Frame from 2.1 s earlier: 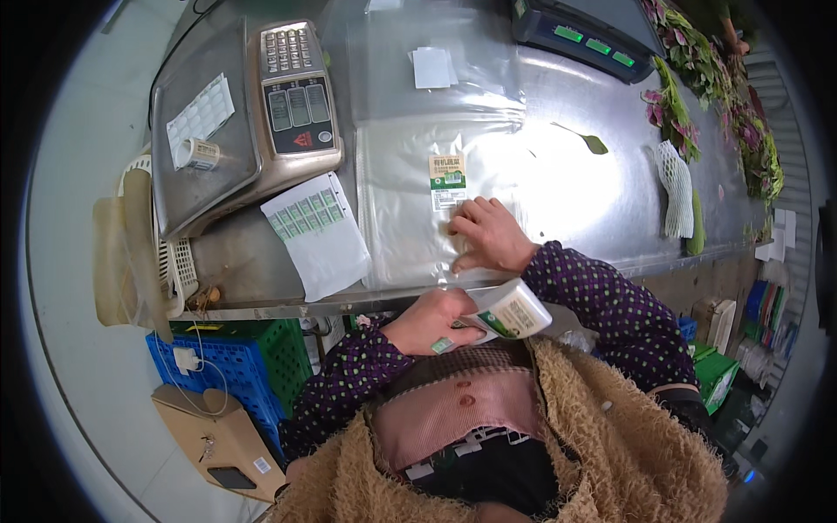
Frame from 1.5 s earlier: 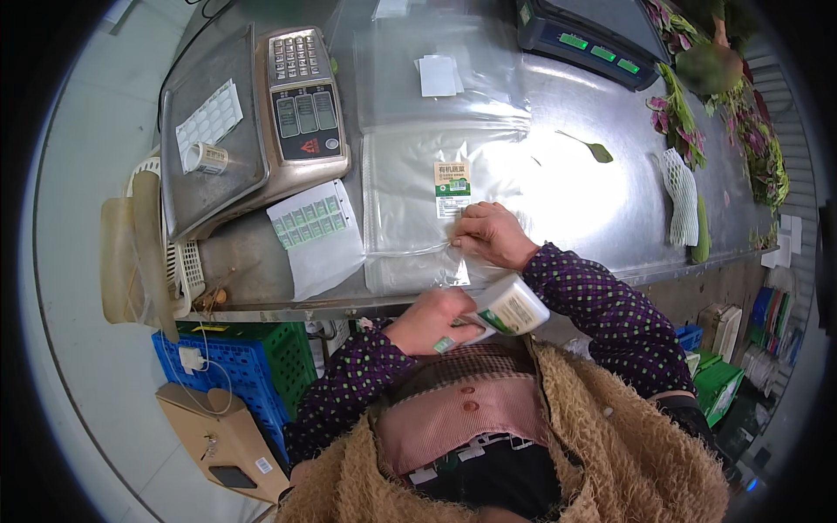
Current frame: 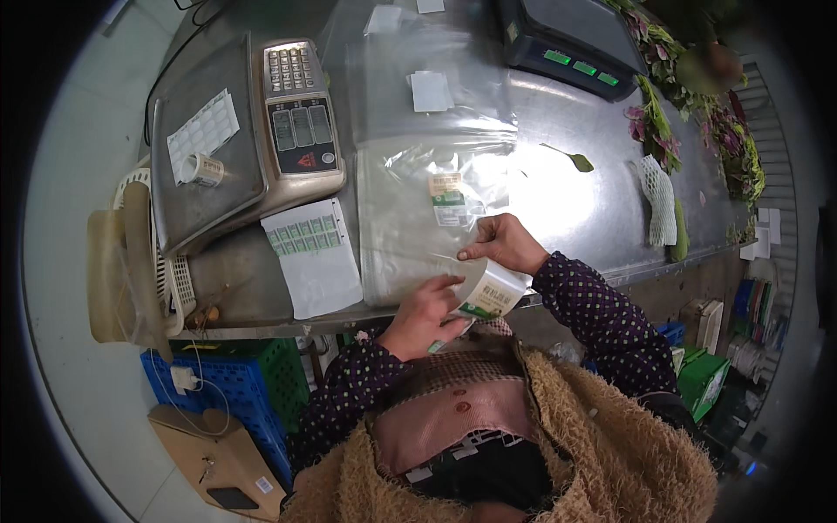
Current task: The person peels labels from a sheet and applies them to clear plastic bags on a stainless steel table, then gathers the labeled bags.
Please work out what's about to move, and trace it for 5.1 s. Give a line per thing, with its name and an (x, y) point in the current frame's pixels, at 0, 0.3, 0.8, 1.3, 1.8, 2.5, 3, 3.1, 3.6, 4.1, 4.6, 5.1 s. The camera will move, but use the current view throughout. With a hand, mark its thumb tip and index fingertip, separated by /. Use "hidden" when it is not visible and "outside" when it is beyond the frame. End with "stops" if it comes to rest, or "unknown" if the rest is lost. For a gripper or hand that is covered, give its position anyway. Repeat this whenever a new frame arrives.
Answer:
strip of product labels: (488, 290) (475, 270) (494, 292) (450, 266) (446, 291) (425, 258) (440, 276) (433, 282) (446, 275) (441, 274) (431, 287) (408, 253)
clear plastic bag: (438, 207) (433, 204) (438, 204) (446, 76) hidden hidden hidden hidden hidden hidden hidden hidden
clear plastic bag: hidden hidden hidden (435, 216) (435, 216) (435, 216) (435, 216) (435, 216) (433, 207) (447, 92) (417, 78) hidden
green and beige product label: hidden hidden hidden hidden (449, 274) (440, 198) (440, 198) (440, 198) (437, 197) hidden hidden hidden
green and beige product label: hidden hidden hidden hidden hidden hidden hidden hidden hidden hidden (445, 223) (444, 198)
left hand: (463, 323)/(470, 302) (448, 305)/(443, 291) (464, 324)/(461, 315) (452, 287)/(449, 280) (446, 285)/(444, 283) (427, 296)/(416, 295) (434, 295)/(437, 282) (432, 297)/(435, 281) (443, 300)/(447, 281) (440, 286)/(443, 278) (434, 299)/(431, 293) (416, 283)/(418, 279)
right hand: (466, 252)/(483, 254) (478, 255)/(468, 249) (490, 246)/(487, 247) (516, 57)/(514, 54) (466, 254)/(459, 240) (417, 308)/(413, 299) (449, 187)/(453, 185) (452, 193)/(469, 193) (454, 232)/(454, 234) (489, 140)/(475, 118) (448, 199)/(458, 193) (407, 306)/(398, 289)

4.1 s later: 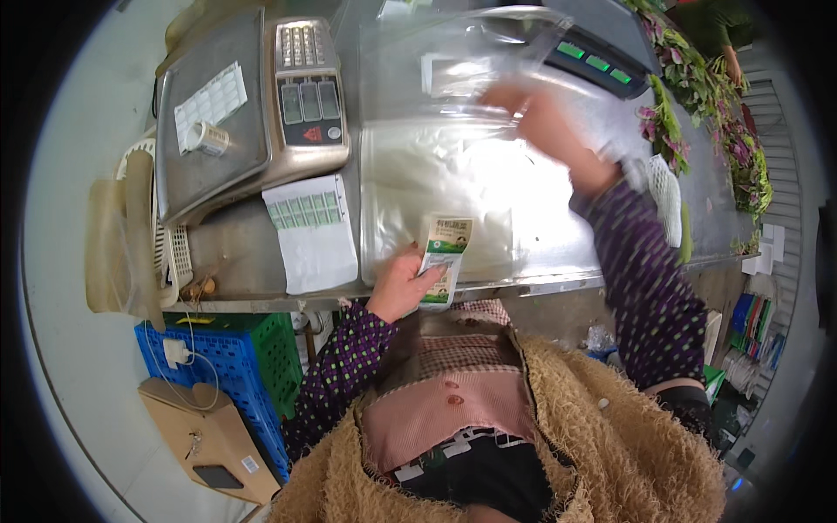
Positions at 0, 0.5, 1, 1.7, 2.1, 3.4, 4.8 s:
strip of product labels: (442, 259) (431, 271) (409, 235) (384, 237) (424, 259) (426, 299) (314, 304)
white sheet of small green stickers: (311, 231) (311, 231) (311, 231) (311, 231) (311, 231) (311, 231) (343, 235)
clear plastic bag: (458, 72) (428, 57) hidden hidden hidden hidden hidden
green and beige product label: hidden (449, 205) (449, 181) (449, 181) (449, 181) hidden hidden
green and beige product label: hidden hidden hidden hidden hidden (447, 193) (451, 176)
left hand: (441, 271)/(444, 263) (434, 283)/(430, 278) (416, 266)/(418, 262) (399, 247)/(399, 240) (426, 273)/(428, 259) (429, 301)/(423, 291) (301, 271)/(284, 257)
right hand: (498, 123)/(484, 101) (453, 180)/(463, 175) (406, 287)/(397, 269) (425, 288)/(425, 291) (479, 195)/(501, 181) (451, 165)/(446, 162) (386, 225)/(369, 205)

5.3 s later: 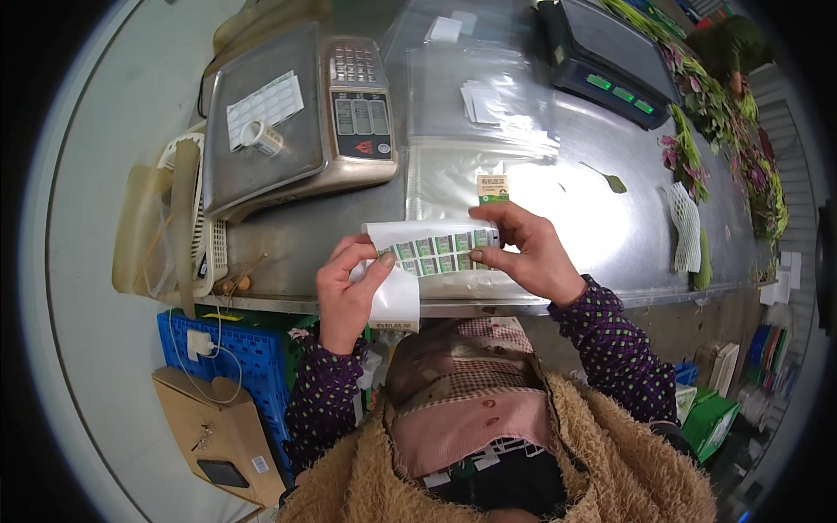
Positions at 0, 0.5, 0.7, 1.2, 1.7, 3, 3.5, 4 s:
strip of product labels: (394, 301) (413, 311) (412, 313) (427, 320) (419, 323) (429, 297) (431, 304) (425, 305)
white sheet of small green stickers: (435, 248) (456, 270) (454, 274) (463, 291) (471, 314) (456, 284) (455, 283) (454, 276)
left hand: (388, 260)/(385, 260) (411, 267)/(408, 263) (413, 269)/(403, 273) (428, 272)/(417, 276) (453, 271)/(451, 276) (432, 253)/(428, 250) (431, 261)/(428, 256) (424, 259)/(418, 255)
right hand: (474, 252)/(472, 222) (495, 266)/(504, 263) (503, 268)/(509, 255) (478, 269)/(475, 257) (495, 197)/(506, 200) (452, 252)/(452, 236) (453, 253)/(454, 243) (469, 228)/(469, 227)

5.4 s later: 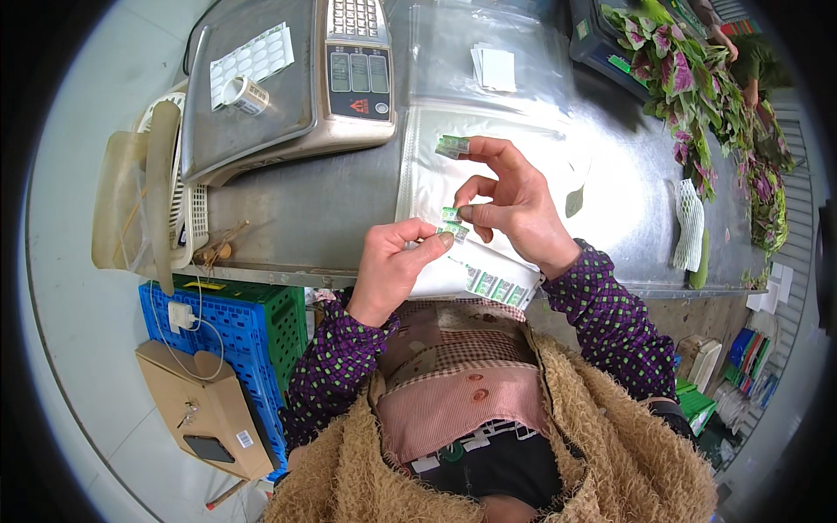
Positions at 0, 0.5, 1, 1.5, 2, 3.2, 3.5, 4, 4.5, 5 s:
strip of product labels: (435, 278) (441, 276) (424, 306) (421, 294) (417, 302) (390, 283) (342, 269) (386, 276) (386, 262) (455, 255)
white sheet of small green stickers: (487, 277) (478, 266) (460, 287) (460, 264) (443, 272) (395, 244) (356, 233) (319, 246) stops
small green sticker: hidden hidden hidden hidden hidden hidden (399, 216) (362, 248) (271, 236) (365, 287)
left hand: (447, 240)/(448, 244) (447, 233)/(445, 238) (430, 265)/(423, 263) (422, 248)/(421, 238) (418, 256)/(421, 249) (390, 244)/(373, 227) (326, 209)/(312, 202) (375, 212)/(363, 201) (387, 184)/(380, 164) (453, 263)/(452, 244)
right hand: (469, 208)/(465, 148) (463, 220)/(465, 138) (510, 182)/(519, 100) (469, 228)/(461, 167) (452, 260)/(460, 238) (425, 259)/(459, 255) (402, 232)/(435, 246) (369, 255)/(414, 261) (447, 318)/(474, 297) (473, 260)/(482, 270)

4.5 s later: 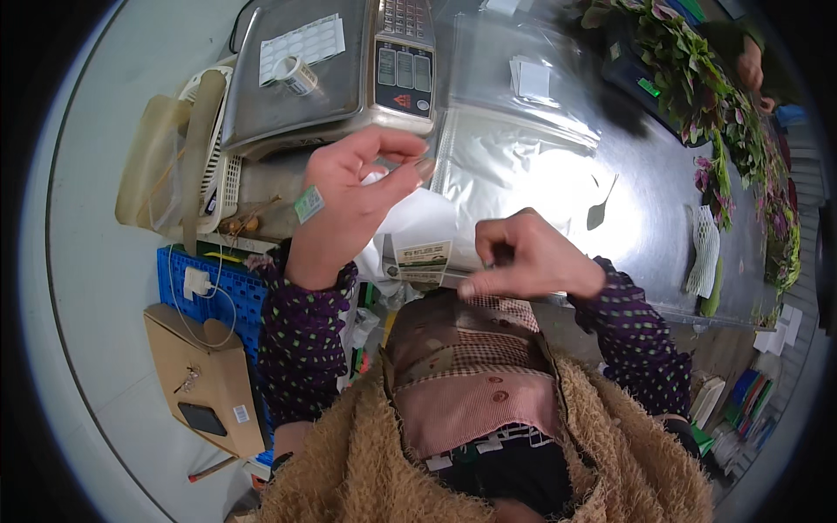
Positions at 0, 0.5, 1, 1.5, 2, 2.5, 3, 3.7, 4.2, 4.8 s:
strip of product labels: (416, 242) (480, 248) (474, 282) (504, 251) (504, 244) (500, 252) (499, 251) (503, 286) (516, 266) (495, 261)
clear plastic bag: (513, 190) (513, 190) (513, 190) (513, 190) (513, 190) (513, 190) (513, 190) (513, 190) (511, 192) (533, 67)
green and beige product label: hidden hidden (484, 261) (513, 175) (515, 174) (515, 176) (515, 176) (515, 176) (514, 174) hidden
small green sticker: (309, 204) (390, 269) (403, 271) (445, 226) (434, 245) (437, 253) (438, 249) (433, 282) (447, 280) (444, 261)
left hand: (425, 168)/(420, 151) (477, 256)/(478, 237) (482, 265)/(481, 258) (505, 234)/(499, 241) (491, 262)/(478, 259) (487, 266)/(475, 264) (487, 265)/(473, 261) (485, 311)/(484, 302) (492, 293)/(495, 285) (489, 254)/(477, 255)
right hand: (468, 303)/(495, 288) (497, 254)/(504, 266) (506, 273)/(526, 269) (516, 163)/(534, 164) (531, 161)/(528, 172) (519, 169)/(523, 172) (527, 165)/(526, 170) (508, 237)/(519, 234) (518, 223)/(513, 229) (515, 236)/(522, 213)

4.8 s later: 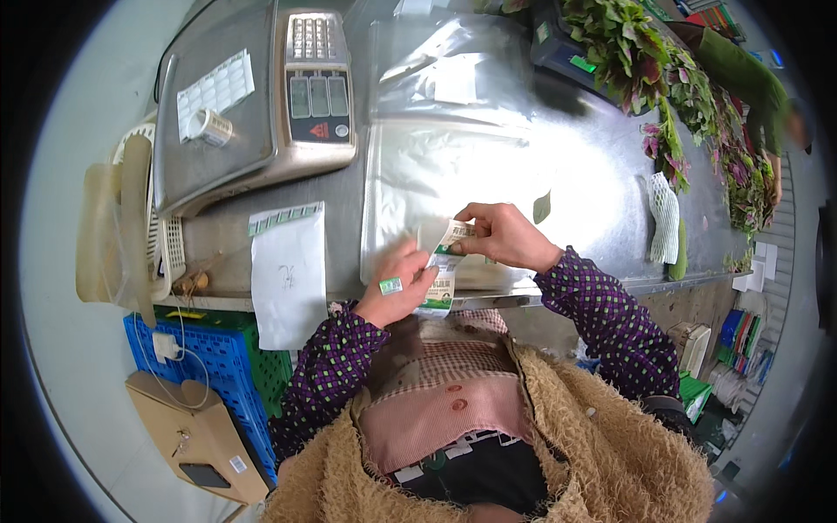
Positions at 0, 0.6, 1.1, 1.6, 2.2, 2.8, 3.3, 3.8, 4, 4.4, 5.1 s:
strip of product labels: (441, 275) (441, 270) (441, 261) (433, 267) (469, 295) (461, 291) (460, 294) (470, 282) (460, 266) (487, 274) (477, 265)
green and beige product label: (451, 243) (449, 200) stops
small green sticker: (390, 285) (389, 289) (381, 292) (377, 286) (398, 320) (393, 317) (394, 319) (402, 315) (398, 295) (427, 336) (424, 312)
left hand: (433, 269)/(422, 272) (447, 281)/(446, 278) (436, 293)/(437, 280) (429, 289)/(433, 276) (446, 327)/(448, 315) (444, 323)/(449, 310) (444, 324)/(448, 309) (448, 310)/(449, 297) (444, 294)/(452, 276) (456, 309)/(458, 293) (450, 287)/(446, 281)
right hand: (456, 247)/(460, 220) (451, 176)/(453, 168) (452, 173)/(462, 167) (460, 228)/(479, 193) (451, 247)/(455, 236) (452, 246)/(457, 234) (454, 247)/(458, 237) (457, 244)/(454, 232) (469, 253)/(459, 236) (476, 251)/(482, 242) (488, 240)/(485, 239)

